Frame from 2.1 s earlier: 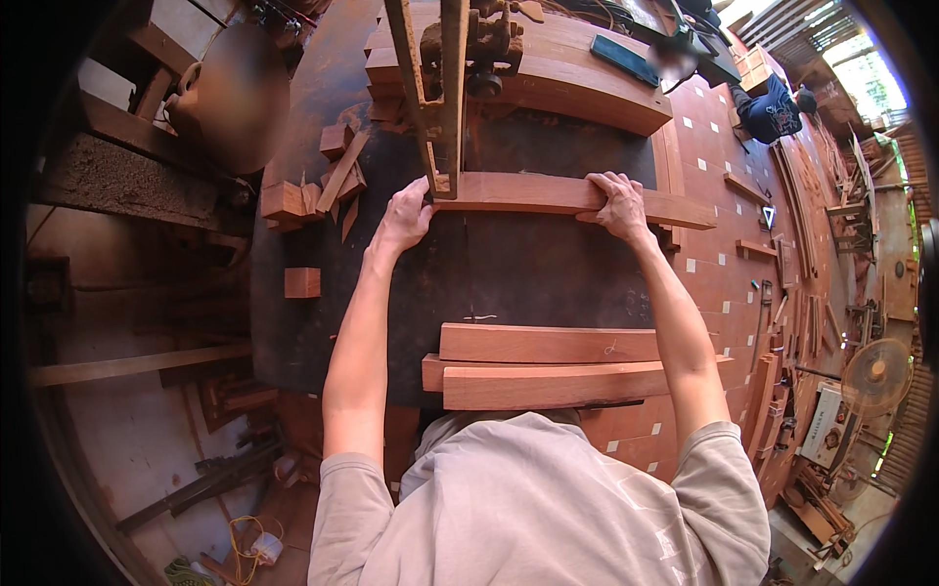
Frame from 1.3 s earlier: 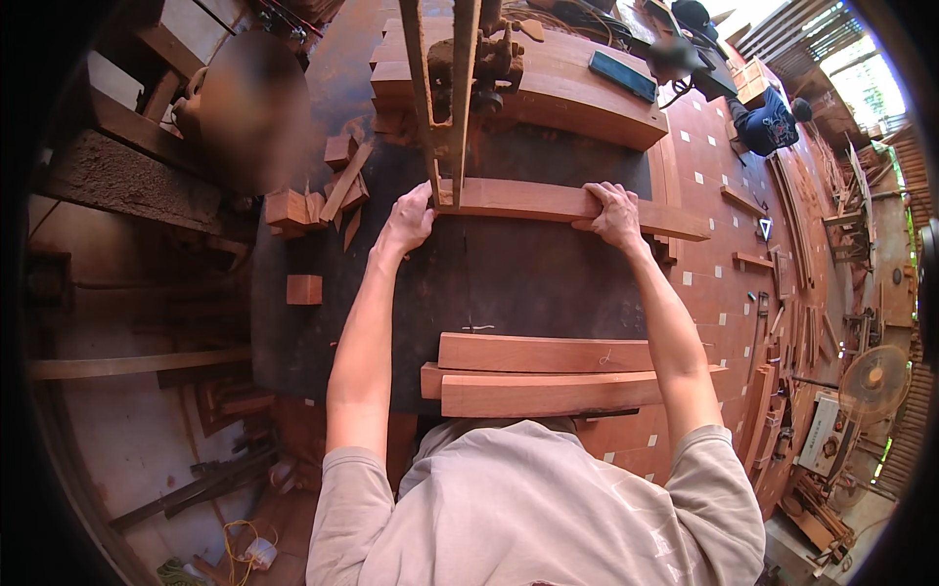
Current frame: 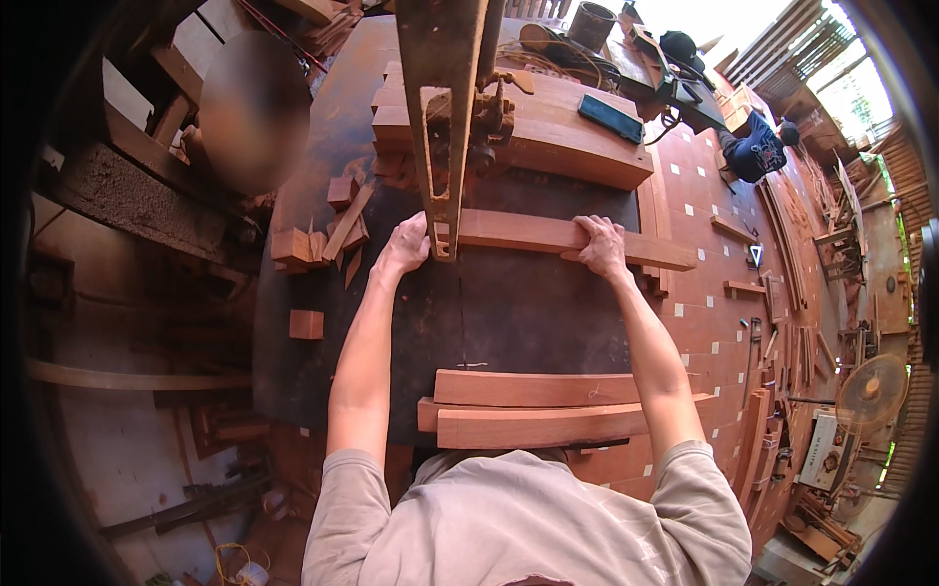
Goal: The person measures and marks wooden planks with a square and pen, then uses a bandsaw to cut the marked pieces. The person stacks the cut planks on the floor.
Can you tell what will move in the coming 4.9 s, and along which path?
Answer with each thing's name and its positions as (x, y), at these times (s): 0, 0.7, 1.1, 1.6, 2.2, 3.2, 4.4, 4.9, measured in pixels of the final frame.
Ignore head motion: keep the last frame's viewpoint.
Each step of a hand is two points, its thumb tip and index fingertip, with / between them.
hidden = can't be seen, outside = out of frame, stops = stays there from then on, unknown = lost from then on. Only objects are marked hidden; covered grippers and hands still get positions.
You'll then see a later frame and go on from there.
reddish wooden plank: (565, 236) (604, 250) (774, 364) (726, 547) (687, 490) (635, 372) (707, 463) (707, 463)
reddish wooden plank: (569, 425) (569, 425) (569, 425) (569, 425) (569, 425) (569, 425) (624, 409) (639, 403)
left hand: (435, 239)/(437, 207) (400, 249)/(389, 221) (567, 414)/(590, 380) (632, 571)/(636, 542) (635, 507)/(620, 501) (498, 482)/(478, 467) (540, 437)/(553, 405) (579, 443)/(570, 423)
right hand: (565, 257)/(575, 220) (588, 269)/(596, 230) (745, 377)/(781, 346) (708, 525)/(694, 513) (611, 541)/(621, 535) (593, 396)/(603, 387) (585, 453)/(580, 442) (612, 419)/(609, 407)

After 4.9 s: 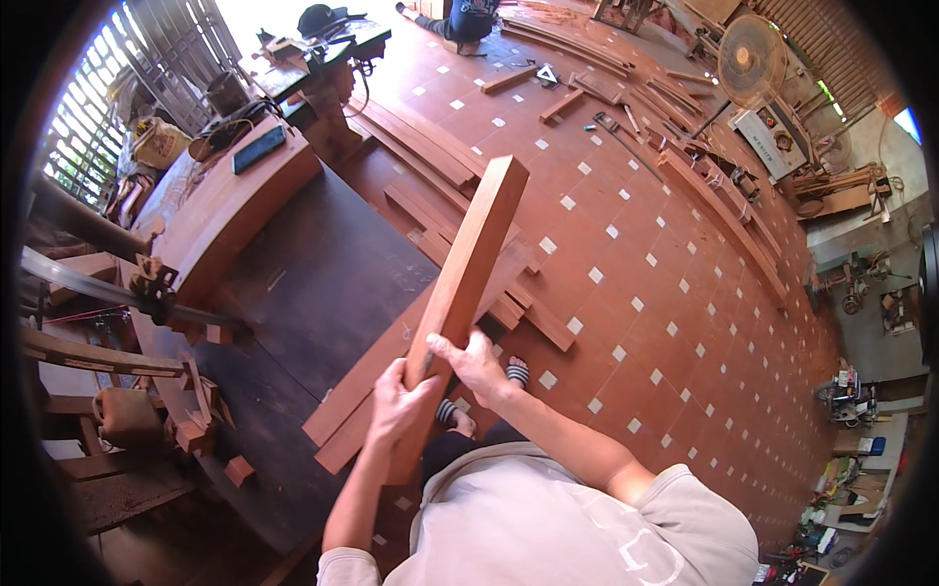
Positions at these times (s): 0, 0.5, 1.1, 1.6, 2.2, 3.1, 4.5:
reddish wooden plank: (452, 300) (474, 253) (376, 292) (360, 289) (352, 279) (328, 257) (324, 252)
left hand: (437, 380)/(424, 370) (405, 388)/(384, 361) (291, 407)/(255, 386) (292, 401)/(272, 396) (279, 386)/(269, 385) (249, 360)/(243, 358) (246, 353)/(230, 334)
right hand: (430, 339)/(440, 327) (478, 305)/(479, 268) (396, 291)/(365, 272) (373, 284)/(349, 271) (353, 292)/(333, 262) (329, 270)/(311, 243) (325, 268)/(307, 240)

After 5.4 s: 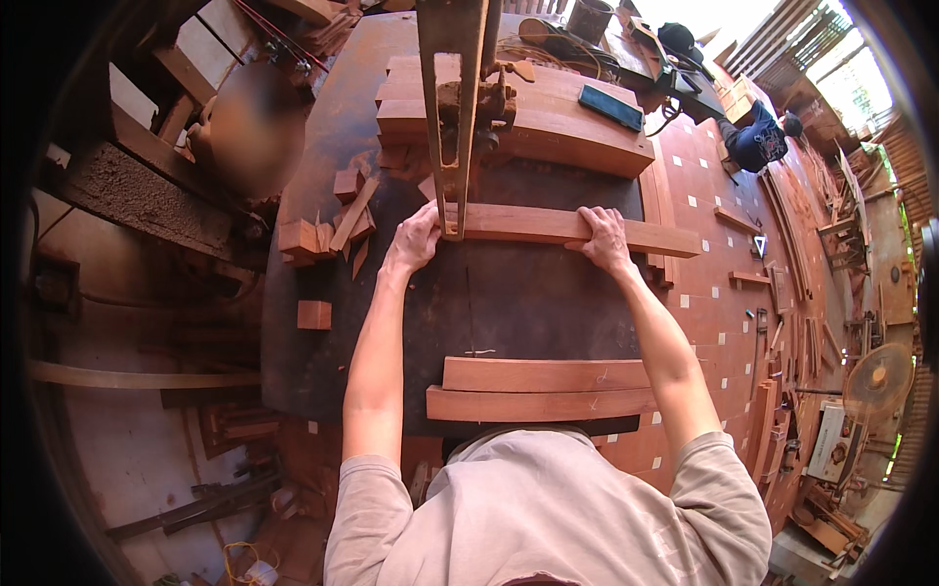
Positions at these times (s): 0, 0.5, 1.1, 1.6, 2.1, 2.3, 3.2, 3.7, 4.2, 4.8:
reddish wooden plank: (569, 227) (570, 221) (586, 235) (595, 269) (674, 331) (755, 396) (739, 410) (675, 359) (658, 352) (698, 365)
left hand: (439, 226)/(442, 211) (439, 224)/(444, 201) (366, 268)/(361, 262) (466, 456)/(466, 441) outside outside (790, 422)/(785, 426) (754, 388)/(750, 399) (688, 365)/(695, 364) (702, 463)/(698, 453)
right hand: (568, 245)/(580, 210) (568, 241)/(579, 207) (586, 256)/(589, 226) (638, 296)/(650, 249) (697, 371)/(718, 355) (723, 445)/(747, 442) (635, 448)/(644, 451) (620, 374)/(633, 374) (601, 377)/(616, 367) (625, 436)/(627, 430)

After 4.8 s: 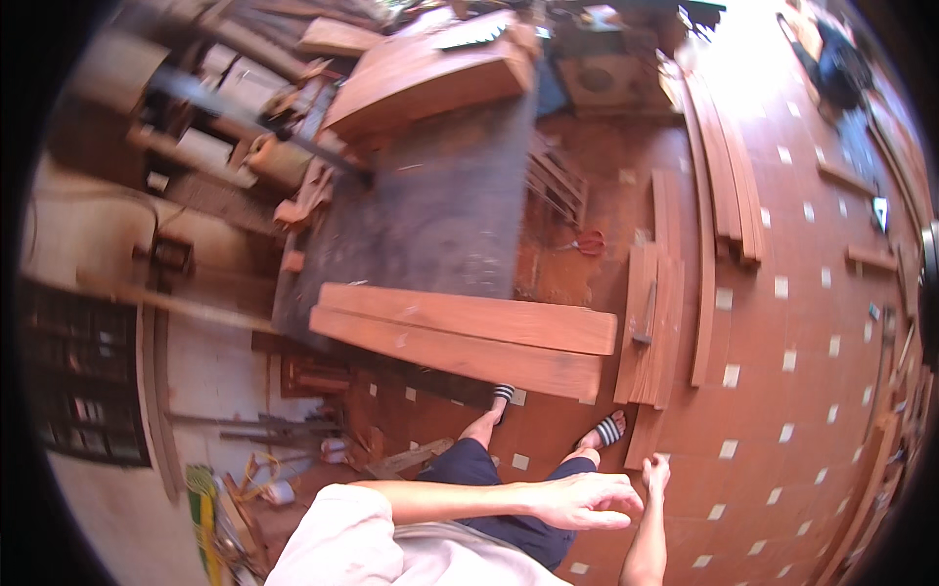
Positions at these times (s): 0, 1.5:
left hand: (623, 525)/(638, 507) (351, 301)/(359, 297)
right hand: (644, 459)/(655, 454) (650, 308)/(642, 319)

